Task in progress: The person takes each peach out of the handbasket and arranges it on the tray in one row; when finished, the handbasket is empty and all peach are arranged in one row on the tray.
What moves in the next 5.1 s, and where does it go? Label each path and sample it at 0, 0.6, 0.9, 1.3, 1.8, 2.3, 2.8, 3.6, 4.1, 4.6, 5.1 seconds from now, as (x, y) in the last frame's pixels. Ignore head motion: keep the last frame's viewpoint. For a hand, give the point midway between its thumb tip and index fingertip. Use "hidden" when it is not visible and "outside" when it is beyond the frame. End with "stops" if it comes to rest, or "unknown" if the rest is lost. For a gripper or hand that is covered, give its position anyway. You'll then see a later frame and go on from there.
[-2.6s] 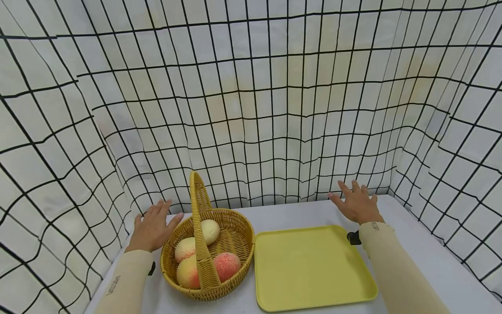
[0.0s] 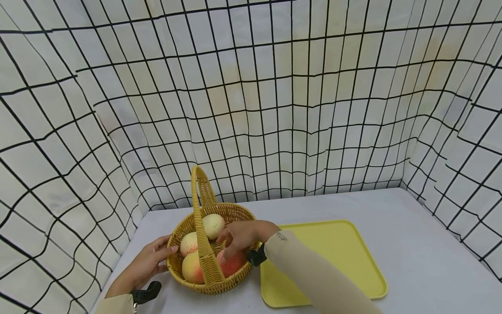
red-pink peach: (231, 263) (230, 262) (230, 262) (230, 261) (230, 255) (236, 238) (250, 225) (275, 226) (278, 239) (275, 245) (273, 247)
right hand: (211, 252) (213, 259) (214, 261) (214, 261) (214, 253) (221, 234) (234, 220) (261, 219) (262, 231) (259, 236) (258, 240)

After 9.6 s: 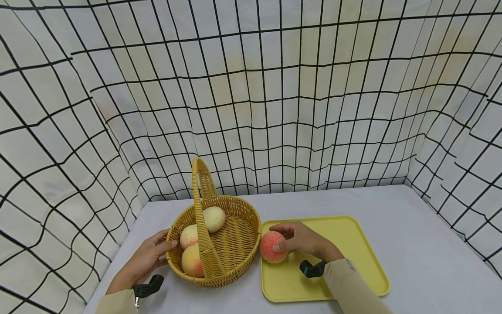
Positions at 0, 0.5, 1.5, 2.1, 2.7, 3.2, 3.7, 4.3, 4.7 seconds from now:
red-pink peach: (274, 247) (274, 248) (274, 246) (275, 247) (274, 247) (271, 234) stops
right hand: (263, 237) (263, 238) (263, 238) (263, 238) (264, 233) (262, 215) (243, 199) (214, 200) (205, 203)

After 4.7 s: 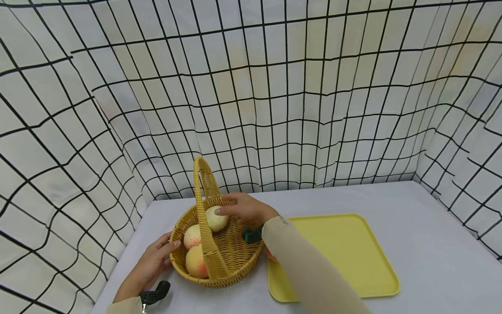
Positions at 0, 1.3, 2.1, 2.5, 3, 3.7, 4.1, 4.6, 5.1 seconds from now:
cream peach with pink blush: (216, 218) (216, 219) (214, 222) (215, 222) (219, 217) (221, 213) (226, 212) (239, 210) (253, 209)
right hand: (209, 203) (203, 212) (201, 216) (202, 217) (205, 211) (208, 206) (214, 204) (226, 202) (241, 201)

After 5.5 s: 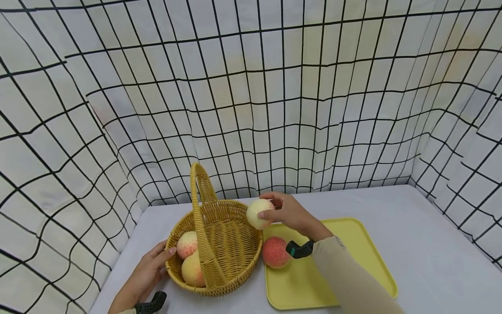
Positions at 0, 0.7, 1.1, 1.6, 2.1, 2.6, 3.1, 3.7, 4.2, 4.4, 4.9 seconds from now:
cream peach with pink blush: (260, 215) (291, 219) (298, 227) (303, 235) (303, 239) (304, 242) stops
right hand: (249, 206) (279, 212) (287, 219) (292, 227) (292, 232) (291, 236) stops

